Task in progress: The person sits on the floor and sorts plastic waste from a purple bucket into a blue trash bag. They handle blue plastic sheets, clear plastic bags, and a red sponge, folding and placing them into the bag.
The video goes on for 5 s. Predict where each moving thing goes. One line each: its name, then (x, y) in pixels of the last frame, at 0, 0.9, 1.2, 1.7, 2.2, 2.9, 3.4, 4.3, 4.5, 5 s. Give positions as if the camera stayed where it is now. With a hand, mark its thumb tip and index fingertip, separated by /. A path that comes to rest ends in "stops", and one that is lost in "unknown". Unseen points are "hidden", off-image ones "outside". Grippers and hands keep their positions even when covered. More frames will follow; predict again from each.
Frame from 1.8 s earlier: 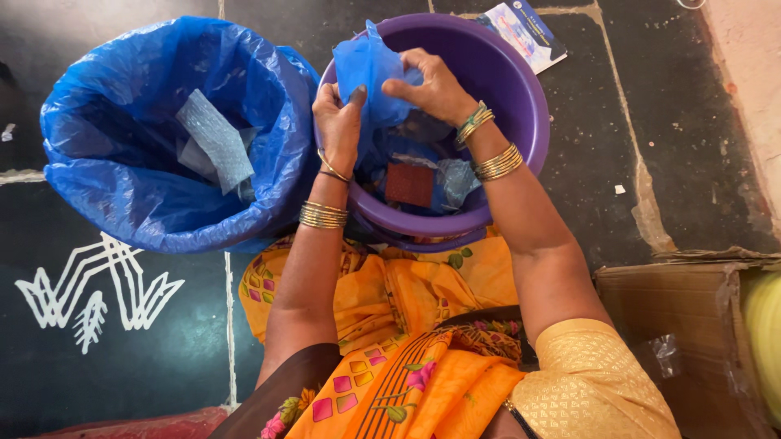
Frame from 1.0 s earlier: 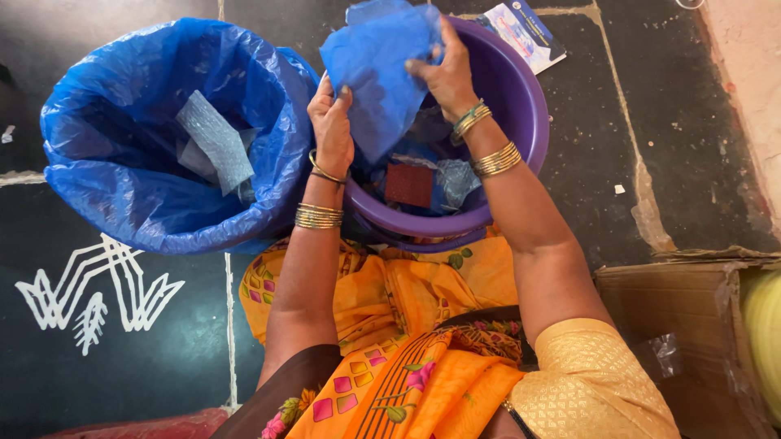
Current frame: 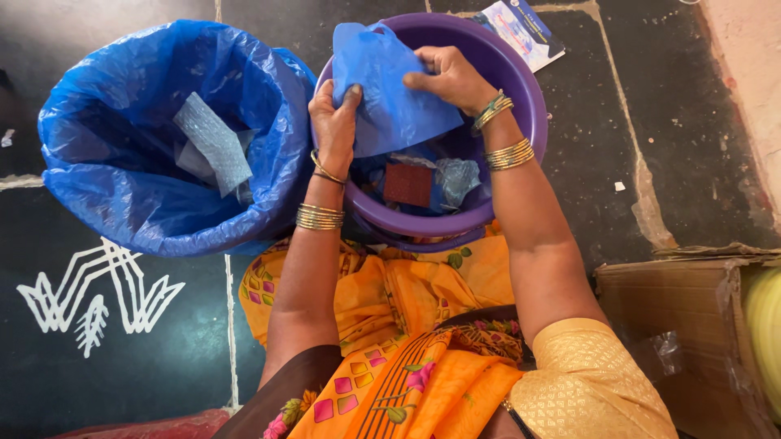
blue plastic sheet: (387, 91) (401, 100) (393, 94) (396, 52) (348, 65) (354, 66) (362, 73) (380, 84) (389, 71) (357, 74)
left hand: (359, 86)/(358, 84) (364, 88)/(357, 83) (360, 94)/(340, 70) (348, 81)/(347, 68) (361, 84)/(355, 72) (356, 82)/(350, 65) (355, 82)/(356, 68) (362, 95)/(342, 62) (356, 87)/(337, 64) (345, 79)/(355, 76)
right hand: (407, 82)/(401, 70) (411, 70)/(417, 73) (413, 77)/(411, 56) (428, 48)/(433, 41) (379, 73)/(388, 66) (374, 80)/(376, 70) (387, 76)/(371, 61) (400, 78)/(395, 31) (409, 58)/(412, 39) (374, 126)/(372, 113)

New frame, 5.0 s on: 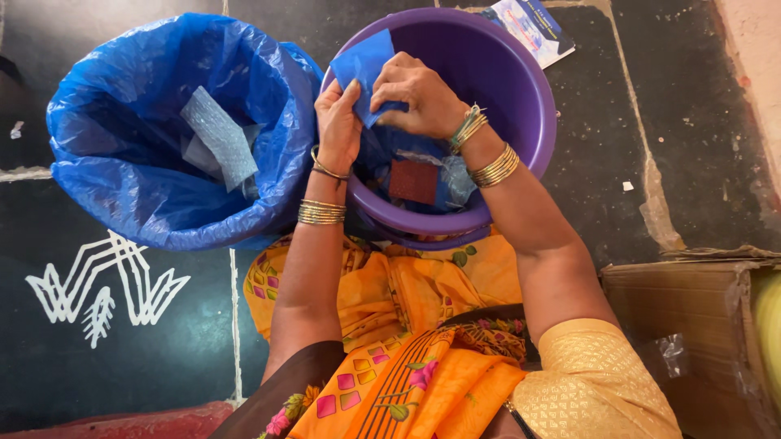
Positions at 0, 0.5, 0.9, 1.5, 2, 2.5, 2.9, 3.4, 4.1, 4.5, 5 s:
blue plastic sheet: (365, 71) (371, 75) (390, 72) (381, 81) (387, 92) (380, 91) (377, 90) (384, 88) (387, 100) stops
left hand: (352, 76)/(363, 73) (354, 83)/(362, 68) (332, 73)/(369, 73) (364, 83)/(364, 71) (380, 91)/(380, 75) (379, 93)/(378, 76) (377, 91)/(374, 74) (364, 84)/(366, 75) (380, 92)/(374, 86) (376, 93)/(369, 91) (386, 100)/(381, 109)
right hand: (381, 123)/(380, 109) (389, 92)/(383, 64) (409, 67)/(402, 60) (415, 44)/(408, 83) (396, 68)/(399, 67) (393, 71)/(393, 66) (393, 81)/(394, 76) (395, 88)/(386, 79) (387, 97)/(381, 61) (397, 83)/(394, 79) (385, 92)/(381, 89)

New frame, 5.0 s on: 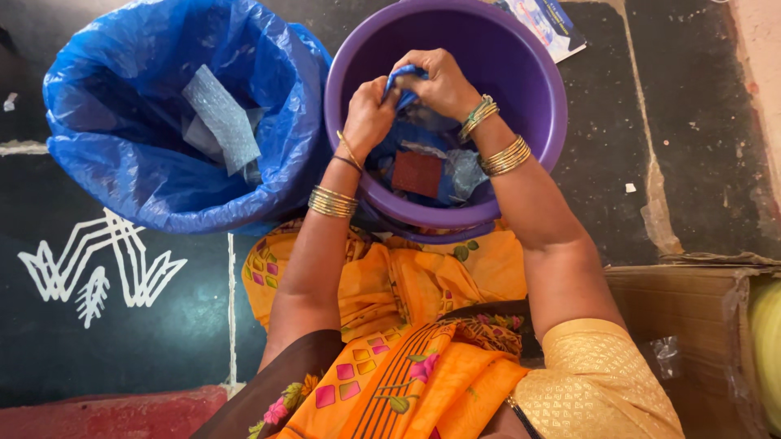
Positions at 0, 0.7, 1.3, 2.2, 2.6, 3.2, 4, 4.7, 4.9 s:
blue plastic sheet: (400, 83) (403, 81) (341, 59) (230, 126) stops
clear plastic bag: (425, 118) (425, 118) (425, 118) (425, 118) (439, 102) (444, 91) (443, 90) (434, 98) (441, 110)
left hand: (398, 89)/(392, 98) (403, 80)/(387, 104) (349, 70)/(336, 87) (416, 138)/(404, 129) (416, 138)/(400, 127) (373, 72)/(398, 93) (394, 96)/(395, 94) (386, 82)/(385, 88) (396, 93)/(382, 74)
right hand: (398, 80)/(394, 77) (405, 63)/(411, 62) (437, 48)/(443, 40) (428, 130)/(426, 121) (433, 74)/(436, 68) (420, 60)/(417, 44) (435, 61)/(443, 61) (449, 42)/(454, 3) (424, 80)/(417, 59)

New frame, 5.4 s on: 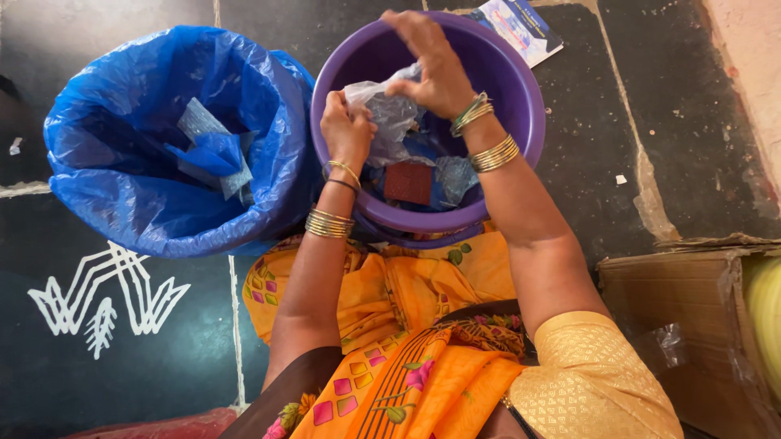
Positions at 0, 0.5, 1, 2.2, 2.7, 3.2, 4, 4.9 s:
clear plastic bag: (388, 115) (394, 109) (412, 87) (391, 121) (383, 109) (397, 106) (398, 104) (386, 103)
left hand: (360, 104)/(356, 97) (386, 104)/(362, 118) (385, 112)/(375, 119) (361, 94)/(363, 101) (340, 91)/(345, 96) (343, 91)/(350, 99) (352, 88)/(360, 94) (352, 88)/(359, 93)
right hand: (393, 87)/(397, 29) (397, 60)/(401, 59) (437, 32)/(436, 35) (390, 68)/(389, 65) (399, 59)/(404, 46) (407, 52)/(399, 55) (443, 66)/(425, 66) (384, 93)/(384, 96)

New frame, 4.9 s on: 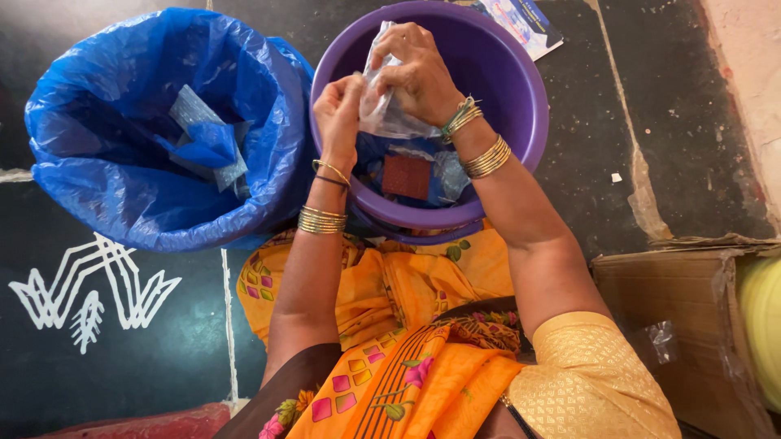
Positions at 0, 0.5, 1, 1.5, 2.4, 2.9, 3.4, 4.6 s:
clear plastic bag: (388, 98) (377, 72) (369, 71) (363, 50) (344, 53) (361, 55) (370, 71) (358, 84)
left hand: (354, 81)/(360, 87) (350, 89)/(334, 63) (341, 88)/(307, 61) (346, 89)/(312, 64) (340, 86)/(336, 80) (339, 80)/(338, 74) (349, 85)/(343, 73) (367, 90)/(370, 90)
right hand: (386, 87)/(387, 90) (418, 45)/(413, 29) (421, 131)/(408, 115) (391, 119)/(369, 71) (371, 77)/(375, 74) (386, 74)/(380, 52) (388, 66)/(385, 57) (374, 85)/(375, 68)

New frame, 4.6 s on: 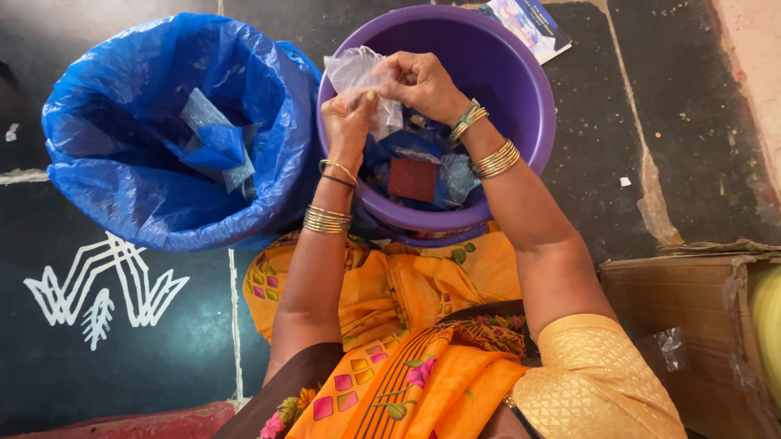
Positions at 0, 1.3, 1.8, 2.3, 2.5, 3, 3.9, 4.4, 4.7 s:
clear plastic bag: (365, 85) (397, 79) (393, 74) (383, 63) (378, 54) (379, 61) (382, 59) (361, 55) (395, 82)
left hand: (373, 92)/(377, 92) (383, 96)/(375, 114) (381, 98)/(382, 109) (373, 91)/(372, 97) (376, 87)/(364, 83) (361, 83)/(357, 75) (368, 88)/(359, 70) (330, 77)/(337, 76) (359, 81)/(357, 68)
right hand: (380, 87)/(381, 69) (401, 52)/(404, 63) (387, 69)/(385, 47) (439, 22)/(422, 23) (424, 32)/(411, 21) (393, 59)/(399, 62) (404, 48)/(412, 51) (417, 43)/(419, 39) (426, 36)/(418, 11)

